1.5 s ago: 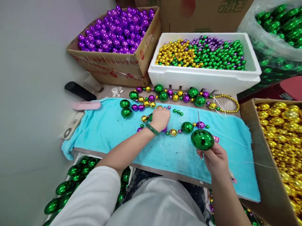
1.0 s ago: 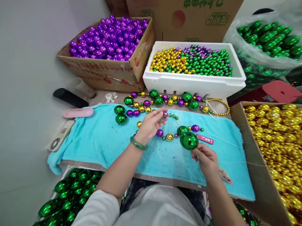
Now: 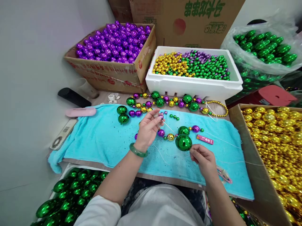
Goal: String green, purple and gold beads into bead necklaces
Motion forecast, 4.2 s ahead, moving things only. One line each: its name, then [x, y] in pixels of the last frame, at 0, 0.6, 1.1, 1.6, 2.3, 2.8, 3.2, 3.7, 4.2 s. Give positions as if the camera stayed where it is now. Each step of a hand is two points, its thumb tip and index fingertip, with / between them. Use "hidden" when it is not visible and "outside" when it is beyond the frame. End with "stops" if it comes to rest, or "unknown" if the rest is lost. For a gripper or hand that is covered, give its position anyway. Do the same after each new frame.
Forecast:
large green bead: [184, 143] [183, 142] [192, 137] [194, 141] [186, 148] [186, 148] [186, 148] [186, 147] [179, 154]
small purple bead: [161, 116] [162, 120] [186, 128] [185, 131] [176, 136] [176, 136] [175, 135] [178, 136] hidden
medium gold bead: [149, 110] [149, 110] [154, 110] [159, 111] [159, 118] [159, 118] [167, 126] [177, 134] [182, 145]
long threaded beading needle: [172, 130] [172, 131] [184, 123] [183, 128] [172, 132] [172, 132] [174, 133] [179, 138] [184, 136]
left hand: [161, 118]/[159, 111] [165, 123]/[161, 112] [155, 112]/[157, 110] [160, 111]/[160, 106] [156, 115]/[161, 110] [155, 115]/[161, 112] [166, 127]/[167, 117] [177, 136]/[177, 126] [187, 134]/[190, 135]
right hand: [191, 149]/[190, 152] [189, 148]/[190, 152] [195, 145]/[196, 148] [197, 148]/[198, 152] [192, 154]/[193, 158] [193, 154]/[192, 158] [192, 154]/[192, 157] [190, 151]/[191, 148] [190, 149]/[188, 144]

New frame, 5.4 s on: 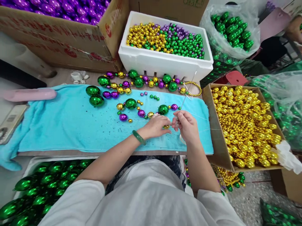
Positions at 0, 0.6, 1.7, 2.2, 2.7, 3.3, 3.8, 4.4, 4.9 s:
large green bead: hidden [115, 121] [107, 118] stops
medium gold bead: [166, 126] hidden [131, 124] stops
small green bead: [151, 96] [151, 96] [151, 96] [151, 96] [151, 96] [154, 90] [145, 88] [143, 89] [172, 116]
long threaded beading needle: [184, 102] [241, 88] [189, 102] [188, 105] [189, 103] [177, 104] [161, 110] [160, 111] [167, 106]
left hand: [171, 132]/[171, 128] [134, 127]/[134, 128] [215, 140]/[210, 141] unknown
right hand: [178, 114]/[174, 115] [225, 111]/[220, 113] [187, 115]/[188, 115] [187, 120]/[189, 119] [188, 117]/[187, 118] [181, 118]/[180, 119] [172, 122]/[169, 124] [170, 122]/[168, 124] [173, 119]/[172, 121]

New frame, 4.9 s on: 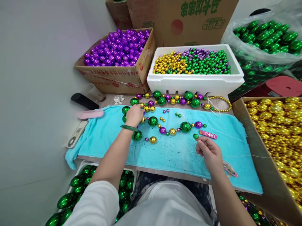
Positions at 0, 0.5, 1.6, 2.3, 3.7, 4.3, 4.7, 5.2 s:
small green bead: [196, 136] [192, 135] [183, 141] [183, 141] [187, 138] [193, 135] [189, 137] [188, 139]
medium purple bead: [142, 111] [142, 110] [156, 114] [156, 114] [171, 121] [190, 129] [185, 131] [183, 133]
small gold bead: [161, 118] [161, 118] hidden hidden hidden hidden [166, 112] [165, 113]
long threaded beading needle: [190, 125] [185, 125] [173, 131] [173, 131] [179, 131] [184, 121] [178, 124] [176, 126]
left hand: [144, 110]/[144, 108] [145, 114]/[146, 109] [155, 113]/[155, 112] [155, 114]/[154, 111] [175, 128]/[169, 111] [165, 123]/[166, 125] [166, 111]/[168, 109] [165, 114]/[164, 110]
right hand: [198, 140]/[197, 141] [195, 139]/[194, 140] [187, 145]/[185, 148] [187, 144]/[185, 147] [190, 142]/[189, 144] [196, 139]/[195, 140] [193, 141]/[191, 142] [191, 142]/[190, 144]

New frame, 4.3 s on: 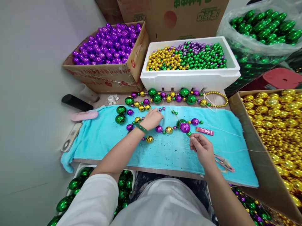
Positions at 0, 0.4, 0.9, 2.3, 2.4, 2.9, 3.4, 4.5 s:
small green bead: [189, 133] [185, 135] [183, 137] [179, 139] [177, 141] [182, 143] stops
medium purple bead: [185, 127] [180, 129] [178, 131] [173, 134] [171, 136] [175, 139] stops
small gold bead: hidden [161, 110] [160, 112] [167, 129] [164, 131] [165, 132] [155, 125] [155, 126]
large green bead: [120, 119] [120, 119] [120, 119] [125, 117] [130, 119] [139, 120] [140, 121] [145, 123]
long threaded beading needle: [180, 119] [173, 123] [172, 124] [163, 126] [160, 128] [163, 131] stops
left hand: [161, 121]/[162, 123] [160, 109]/[162, 107] [160, 112]/[158, 109] [124, 123]/[126, 110] [127, 125]/[131, 110] [138, 128]/[140, 110] [140, 130]/[140, 110] [146, 132]/[145, 115]
right hand: [191, 136]/[191, 138] [188, 139]/[187, 140] [186, 140]/[186, 142] [181, 142]/[181, 144] [180, 144]/[180, 146] [185, 146]/[184, 149] stops

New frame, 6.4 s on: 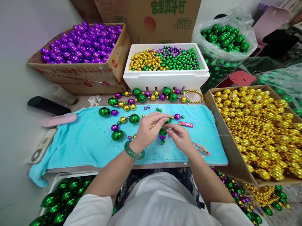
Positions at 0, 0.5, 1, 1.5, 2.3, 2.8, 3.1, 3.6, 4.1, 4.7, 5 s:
medium gold bead: [135, 136] [135, 136] [135, 136] [131, 134] [127, 130] hidden hidden hidden hidden [128, 132] [128, 132]
small green bead: [163, 141] [156, 144] [146, 138] hidden hidden hidden hidden hidden hidden hidden hidden
medium purple bead: [162, 136] [156, 139] hidden hidden hidden [128, 143] stops
large green bead: [163, 130] [158, 133] hidden hidden hidden [136, 142] stops
small purple bead: [145, 108] [145, 108] [145, 108] [145, 108] [145, 108] [146, 107] [145, 106] [141, 105] [141, 106] [172, 126] [171, 125]
long threaded beading needle: [166, 121] [159, 115] hidden hidden hidden [177, 109] [169, 119] [162, 124] [160, 123] [164, 117] [164, 116]
partly strung bead necklace: [135, 119] [135, 119] [145, 126] stops
left hand: [167, 118]/[172, 118] [161, 108]/[165, 104] [168, 141]/[168, 143] [139, 140]/[137, 139] [145, 146]/[137, 140] [147, 108]/[146, 107] [149, 103]/[151, 102] [140, 104]/[143, 103] [140, 105]/[141, 105] [128, 109]/[130, 105] [127, 107]/[128, 102]
right hand: [167, 130]/[164, 127] [163, 128]/[164, 130] [193, 127]/[191, 128] [227, 115]/[224, 119] [212, 114]/[211, 115] [181, 123]/[180, 123] [177, 127]/[175, 129] [171, 133]/[169, 135] [170, 134]/[168, 136] [174, 130]/[173, 130] [174, 129]/[173, 131]

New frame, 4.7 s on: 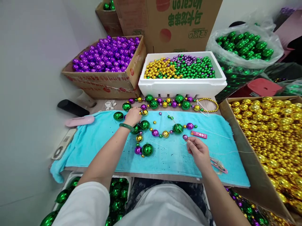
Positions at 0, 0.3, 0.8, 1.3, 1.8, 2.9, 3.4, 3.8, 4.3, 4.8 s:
small purple bead: [185, 137] [185, 136] [177, 140] [176, 142] [175, 141] [190, 135] [192, 136] [187, 139] [186, 139] [184, 139]
medium gold bead: [138, 112] [138, 111] [147, 116] [149, 118] [150, 118] [187, 129] [188, 130] [182, 133] [180, 134] [178, 134]
small green bead: [169, 116] [169, 116] [169, 116] [169, 116] [169, 116] [169, 116] [169, 111] [165, 112] [162, 113] [163, 117]
long threaded beading needle: [177, 126] [176, 125] [167, 131] [166, 133] [166, 132] [181, 120] [182, 122] [175, 125] [173, 126] [172, 127]
left hand: [140, 115]/[142, 111] [140, 113]/[141, 108] [143, 113]/[149, 113] [147, 116]/[149, 114] [147, 116]/[150, 114] [166, 119]/[170, 116] [170, 114]/[171, 111] [167, 116]/[164, 111] [164, 116]/[161, 113] [164, 121]/[163, 115]
right hand: [187, 141]/[186, 141] [187, 140]/[186, 141] [180, 144]/[178, 145] [179, 146]/[178, 148] [179, 144]/[178, 147] [192, 138]/[191, 139] [195, 139]/[193, 141] [190, 142]/[189, 144] [190, 144]/[188, 146] [187, 144]/[186, 145]

